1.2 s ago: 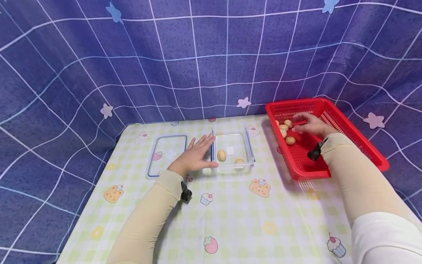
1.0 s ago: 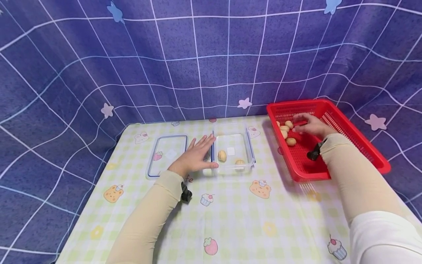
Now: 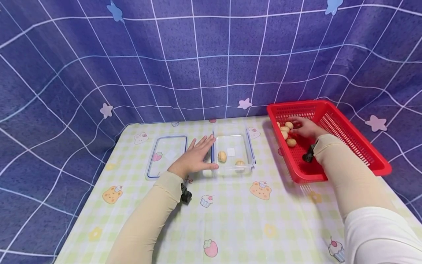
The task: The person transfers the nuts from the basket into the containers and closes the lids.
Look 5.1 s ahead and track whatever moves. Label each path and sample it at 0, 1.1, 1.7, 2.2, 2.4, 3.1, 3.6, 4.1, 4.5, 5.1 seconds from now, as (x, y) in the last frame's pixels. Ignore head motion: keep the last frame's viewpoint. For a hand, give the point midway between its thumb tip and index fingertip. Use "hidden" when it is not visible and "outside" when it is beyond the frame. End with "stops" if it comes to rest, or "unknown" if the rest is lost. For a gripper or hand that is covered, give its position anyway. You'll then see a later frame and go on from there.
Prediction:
small tan nut: (289, 125) (292, 126) (292, 122) (291, 115) (290, 113) (275, 105) (262, 104) (248, 108) (242, 111) (232, 115)
right hand: (284, 127) (286, 126) (286, 123) (285, 117) (284, 115) (269, 107) (256, 106) (242, 110) (236, 113) (226, 117)

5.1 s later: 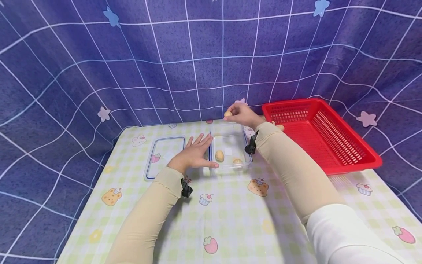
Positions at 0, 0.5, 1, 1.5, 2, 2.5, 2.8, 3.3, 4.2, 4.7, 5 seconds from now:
small tan nut: (228, 114) (224, 117) (235, 156) stops
right hand: (222, 117) (218, 119) (216, 117) (221, 112) (232, 105) (258, 101) (269, 104) (279, 111) (276, 123) (274, 128) (273, 132)

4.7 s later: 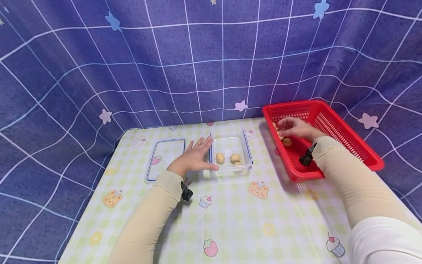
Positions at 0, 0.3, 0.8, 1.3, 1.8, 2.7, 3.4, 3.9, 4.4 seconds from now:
small tan nut: (280, 136) (281, 135) (279, 136) (280, 132) (282, 124) (275, 114) (260, 111) (250, 113) (240, 114)
right hand: (275, 130) (273, 134) (272, 137) (273, 133) (276, 125) (269, 114) (254, 111) (243, 113) (235, 116)

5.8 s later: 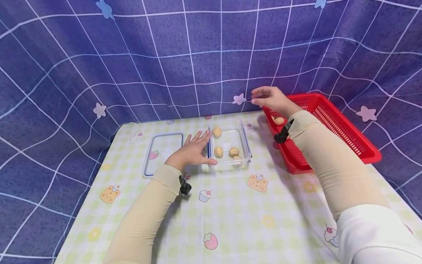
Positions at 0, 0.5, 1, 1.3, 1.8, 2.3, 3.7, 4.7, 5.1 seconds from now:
small tan nut: (286, 136) (286, 136) (286, 136) (286, 136) (286, 136) (286, 135) (287, 113) (268, 106) (255, 107)
right hand: (247, 97) (266, 99) (277, 111) (280, 116) (283, 123) (282, 133) (284, 113) (263, 106) (251, 108)

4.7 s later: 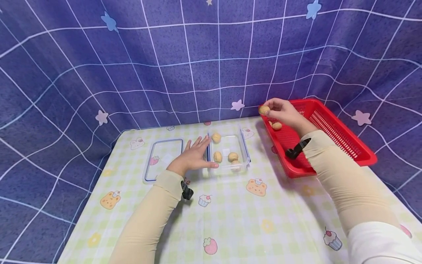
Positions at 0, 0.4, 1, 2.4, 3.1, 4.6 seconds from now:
small tan nut: (264, 111) (252, 112) (235, 115) (225, 119) (222, 126) (225, 162)
right hand: (260, 111) (248, 112) (231, 115) (221, 119) (219, 126) (216, 128)

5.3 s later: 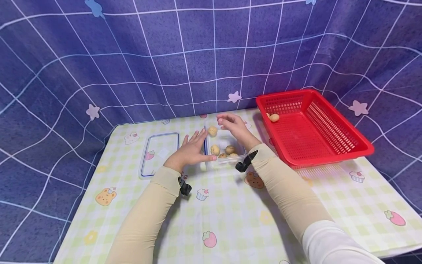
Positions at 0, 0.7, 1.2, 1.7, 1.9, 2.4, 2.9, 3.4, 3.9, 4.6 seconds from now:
right hand: (214, 119) (219, 98) (238, 86) (255, 86) (260, 87) (267, 94) (271, 101) (271, 108) (270, 114) (268, 118)

